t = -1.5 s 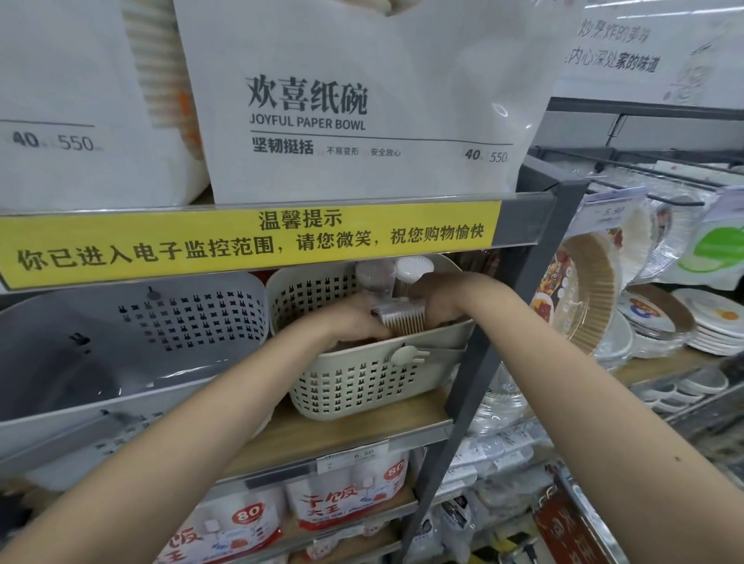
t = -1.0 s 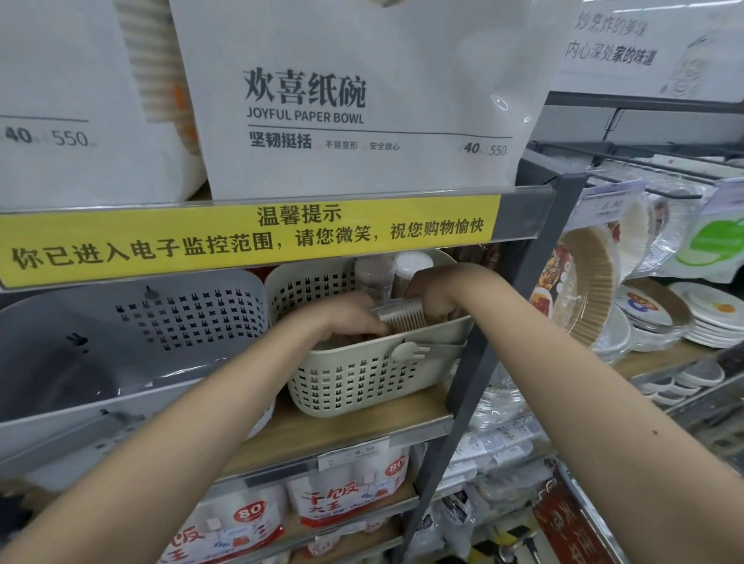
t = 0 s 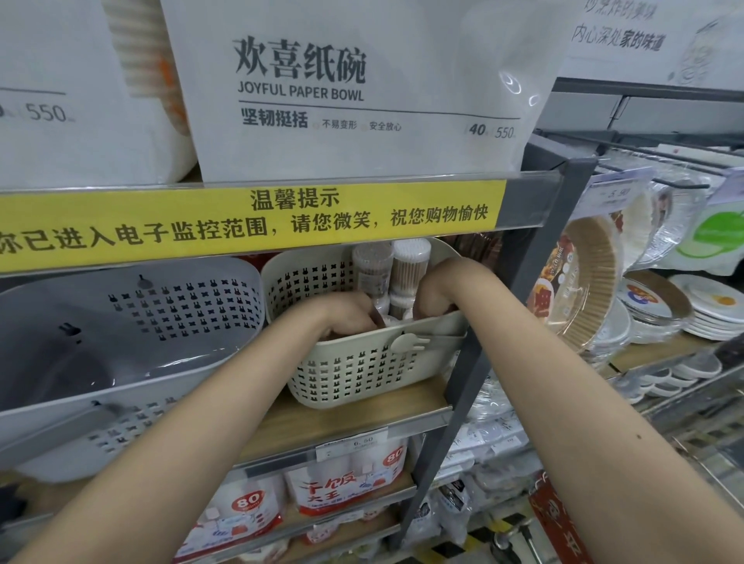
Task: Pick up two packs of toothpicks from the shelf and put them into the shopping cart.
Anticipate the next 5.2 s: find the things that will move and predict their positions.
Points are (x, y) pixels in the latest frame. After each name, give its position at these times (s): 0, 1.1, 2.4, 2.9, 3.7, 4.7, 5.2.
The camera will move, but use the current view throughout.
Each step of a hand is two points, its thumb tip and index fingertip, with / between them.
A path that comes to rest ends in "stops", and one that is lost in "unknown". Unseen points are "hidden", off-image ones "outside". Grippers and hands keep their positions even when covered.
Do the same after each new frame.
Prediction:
swab pack with white and blue label: hidden hidden outside outside outside (609, 561) (605, 538)
left hand: (382, 337)/(377, 333) (378, 312)/(382, 299) (651, 546)/(647, 541) outside/(627, 558) outside/(613, 561) (610, 551)/(602, 545) (602, 527)/(605, 526)
right hand: (423, 312)/(429, 316) (410, 310)/(412, 297) outside outside outside outside outside

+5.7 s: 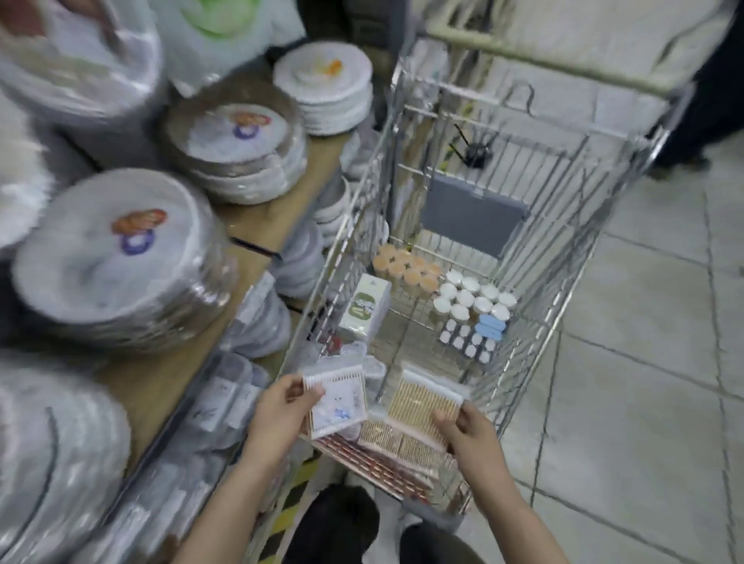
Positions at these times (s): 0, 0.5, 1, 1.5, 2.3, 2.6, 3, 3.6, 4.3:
swab pack with white and blue label: (336, 400) outside hidden hidden hidden hidden hidden hidden hidden
clear pack of wooden swabs: (423, 404) outside outside hidden hidden hidden hidden hidden hidden
left hand: (321, 387)/(320, 382) outside unknown
right hand: (432, 411)/(434, 397) outside outside unknown

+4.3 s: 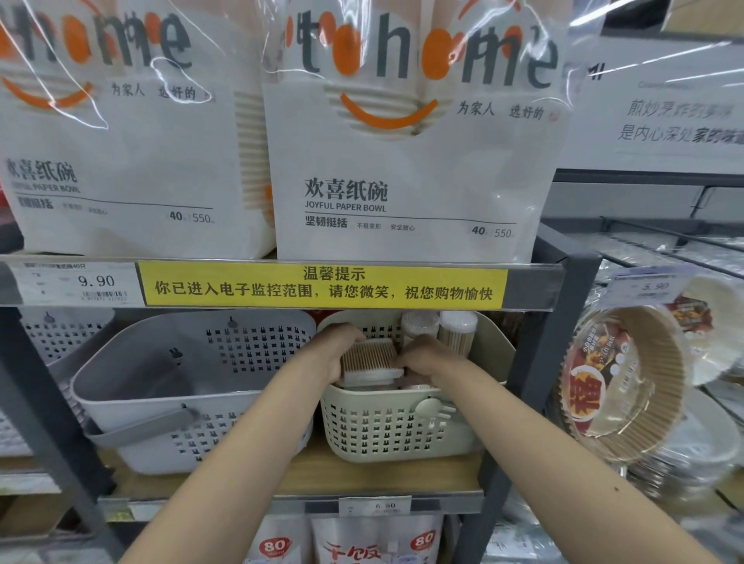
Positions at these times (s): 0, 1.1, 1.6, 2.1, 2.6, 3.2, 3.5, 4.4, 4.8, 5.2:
left hand: (361, 343)/(365, 343) outside outside outside outside outside outside outside outside (692, 529)/(700, 531)
right hand: (390, 366)/(396, 364) outside outside outside outside outside outside outside outside outside

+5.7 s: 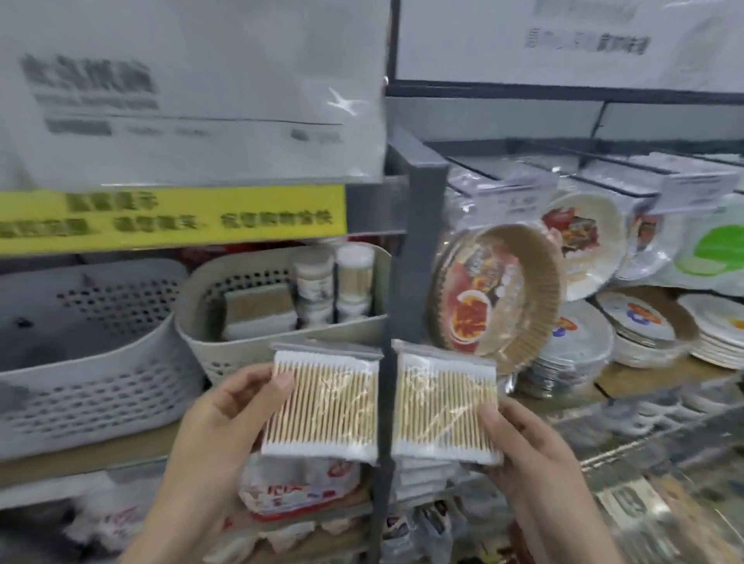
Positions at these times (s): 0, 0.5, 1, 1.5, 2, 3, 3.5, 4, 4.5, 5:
clear pack of wooden swabs: (322, 405) (190, 343) (207, 298) hidden hidden hidden hidden hidden hidden hidden
clear pack of wooden swabs: (445, 406) (284, 354) (283, 295) (330, 275) (332, 287) (333, 316) (338, 313) stops
left hand: (287, 374)/(301, 374) (186, 326)/(212, 308) (229, 280)/(243, 281) (307, 268)/(313, 277) (307, 284)/(315, 292) (310, 325)/(293, 331) (281, 306)/(288, 304) (393, 410)/(409, 379) outside/(590, 554) outside
right hand: (473, 415)/(455, 409) (315, 334)/(294, 341) (310, 271)/(296, 277) (369, 258)/(369, 255) (359, 258)/(373, 259) (367, 301)/(367, 301) (313, 313)/(315, 296) (452, 464)/(439, 431) outside outside

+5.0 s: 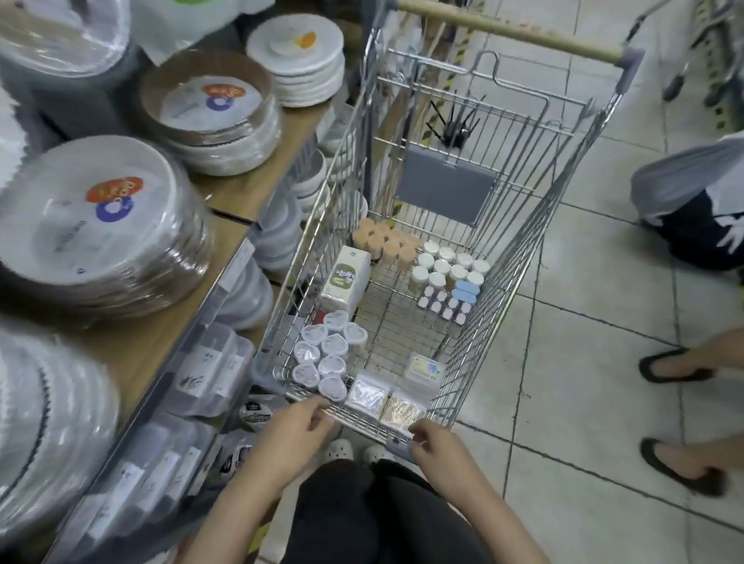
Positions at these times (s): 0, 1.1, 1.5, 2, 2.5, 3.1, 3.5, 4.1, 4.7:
swab pack with white and blue label: (369, 394) (373, 394) (371, 391) (368, 385) (301, 362) outside hidden hidden hidden
clear pack of wooden swabs: (403, 412) (405, 407) (398, 408) (398, 397) (378, 348) outside hidden hidden hidden
left hand: (332, 413)/(335, 398) (368, 397)/(366, 384) (360, 386)/(361, 383) (362, 378)/(364, 378) (277, 367)/(282, 360) unknown
right hand: (410, 444)/(407, 433) (391, 405)/(417, 414) (397, 409)/(412, 418) (403, 400)/(402, 404) (394, 359)/(386, 354) outside unknown

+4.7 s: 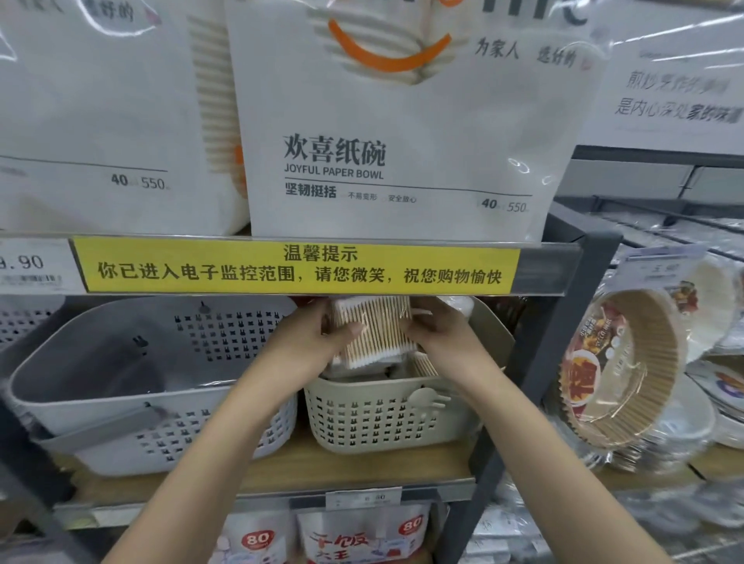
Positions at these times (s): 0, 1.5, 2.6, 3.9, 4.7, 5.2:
clear pack of wooden swabs: (374, 328) (376, 365) (390, 365) hidden hidden hidden
left hand: (364, 321)/(344, 295) (352, 352)/(343, 352) outside/(629, 561) outside outside outside
right hand: (400, 321)/(396, 306) (394, 339)/(413, 363) outside outside outside outside

